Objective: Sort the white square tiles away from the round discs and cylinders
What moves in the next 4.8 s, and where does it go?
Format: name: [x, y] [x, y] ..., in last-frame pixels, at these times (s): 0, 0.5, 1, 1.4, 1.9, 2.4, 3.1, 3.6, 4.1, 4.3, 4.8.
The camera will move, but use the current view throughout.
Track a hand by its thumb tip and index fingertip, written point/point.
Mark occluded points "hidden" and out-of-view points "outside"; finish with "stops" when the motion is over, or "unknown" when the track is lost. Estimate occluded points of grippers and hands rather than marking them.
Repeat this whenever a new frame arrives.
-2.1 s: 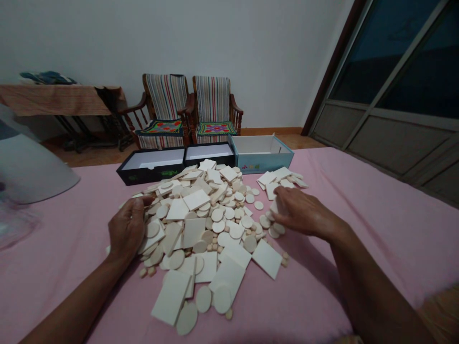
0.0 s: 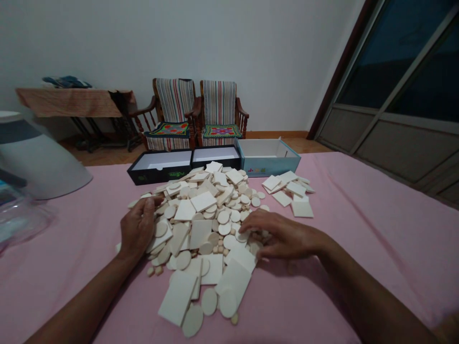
white square tile: [242, 258] [253, 236] hidden hidden hidden hidden hidden hidden hidden hidden hidden
white square tile: [234, 282] [234, 282] [236, 292] [239, 275] hidden hidden hidden hidden hidden hidden hidden
right hand: [260, 252]/[243, 234] [262, 248]/[242, 227] [256, 294]/[233, 271] [257, 275]/[238, 260] [260, 221]/[257, 213] [250, 244]/[242, 230] [277, 194]/[270, 187] [279, 199]/[274, 191] [265, 241]/[255, 237] [265, 233]/[256, 230] [268, 244]/[251, 229]

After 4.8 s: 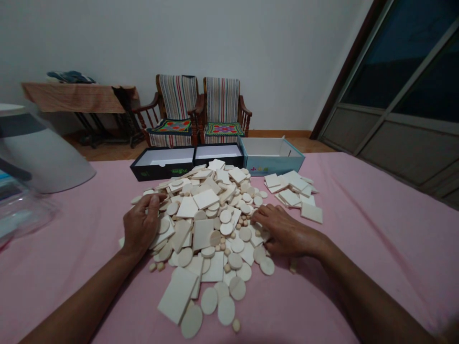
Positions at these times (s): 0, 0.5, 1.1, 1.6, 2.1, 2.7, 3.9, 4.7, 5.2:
white square tile: [257, 227] [259, 223] [253, 223] [249, 225] [270, 196] [270, 196] hidden hidden hidden
white square tile: [247, 253] [247, 253] [247, 253] [247, 253] [247, 253] [248, 252] [284, 190] [284, 190] hidden
right hand: [270, 243]/[253, 228] [269, 235]/[250, 221] [265, 234]/[250, 213] [259, 234]/[245, 220] [266, 210]/[265, 201] [253, 267]/[243, 227] [264, 220]/[254, 213] [267, 230]/[255, 212] [278, 211]/[272, 196]

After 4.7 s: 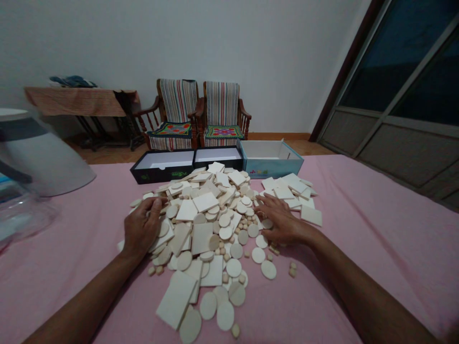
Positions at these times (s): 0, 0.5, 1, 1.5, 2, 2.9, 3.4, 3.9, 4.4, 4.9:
white square tile: [260, 209] [265, 207] [268, 198] hidden hidden hidden hidden hidden hidden hidden
white square tile: hidden hidden hidden hidden hidden [236, 180] [234, 178] [271, 183] [270, 181] hidden
white square tile: hidden hidden hidden hidden hidden hidden hidden [226, 197] [227, 197] [290, 179]
right hand: [267, 232]/[255, 215] [277, 214]/[271, 199] [267, 211]/[267, 212] [262, 203]/[255, 189] [262, 207]/[253, 200] [253, 217]/[251, 199] [235, 182]/[239, 174] [266, 179]/[269, 169] [236, 191]/[235, 187] [285, 175]/[285, 174]

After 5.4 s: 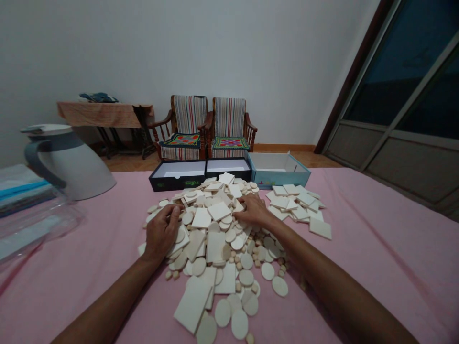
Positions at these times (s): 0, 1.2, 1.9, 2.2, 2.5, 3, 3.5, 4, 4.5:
white square tile: [235, 191] [235, 192] [287, 187] [297, 194] [297, 194] [297, 194] hidden hidden hidden
right hand: [235, 215]/[239, 205] [241, 196]/[244, 190] [284, 190]/[289, 181] [267, 212]/[266, 213] [254, 210]/[255, 205] [246, 211]/[248, 202] [258, 190]/[256, 188] [247, 190]/[250, 193] [248, 193]/[247, 195]

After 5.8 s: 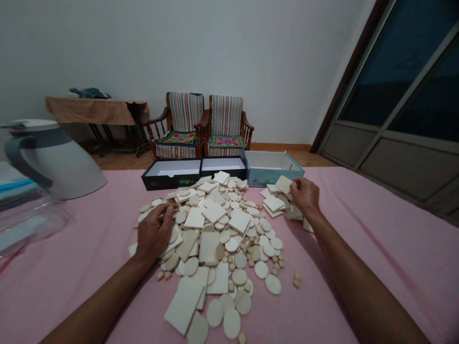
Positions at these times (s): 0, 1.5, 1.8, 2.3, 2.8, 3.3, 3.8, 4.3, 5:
white square tile: hidden [242, 232] [242, 234] [236, 229] [298, 187] [321, 216] stops
white square tile: hidden hidden hidden hidden hidden [241, 185] [269, 187] [273, 189] hidden
white square tile: [214, 212] [214, 212] [214, 212] [214, 212] [214, 212] [214, 212] [214, 212] [214, 212] [285, 190]
right hand: [293, 184]/[291, 184] [255, 216]/[252, 216] [246, 236]/[244, 224] [245, 227]/[242, 221] [290, 184]/[290, 180] [243, 189]/[241, 183] [270, 190]/[272, 183] [243, 214]/[239, 203] [281, 194]/[285, 183]

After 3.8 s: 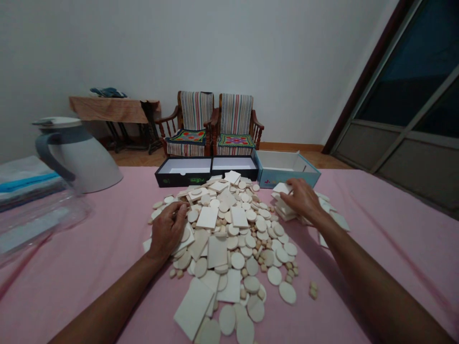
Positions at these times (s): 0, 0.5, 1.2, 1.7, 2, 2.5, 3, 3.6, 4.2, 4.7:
white square tile: [239, 217] [239, 217] [300, 192] [330, 222] stops
off-white square tile: [217, 250] [217, 250] [217, 250] [217, 250] [218, 251] [225, 246] [314, 210] [310, 229] stops
white square tile: [230, 286] [230, 286] [230, 286] [230, 286] [230, 286] [230, 286] [230, 286] [225, 290] [246, 271] [248, 268]
right hand: [283, 192]/[285, 185] [256, 216]/[251, 203] [295, 197]/[299, 186] [246, 246]/[241, 233] [219, 278]/[211, 241] [227, 247]/[224, 243] [309, 187]/[309, 184] [233, 304]/[229, 290] [249, 282]/[241, 271] [261, 277]/[250, 262]

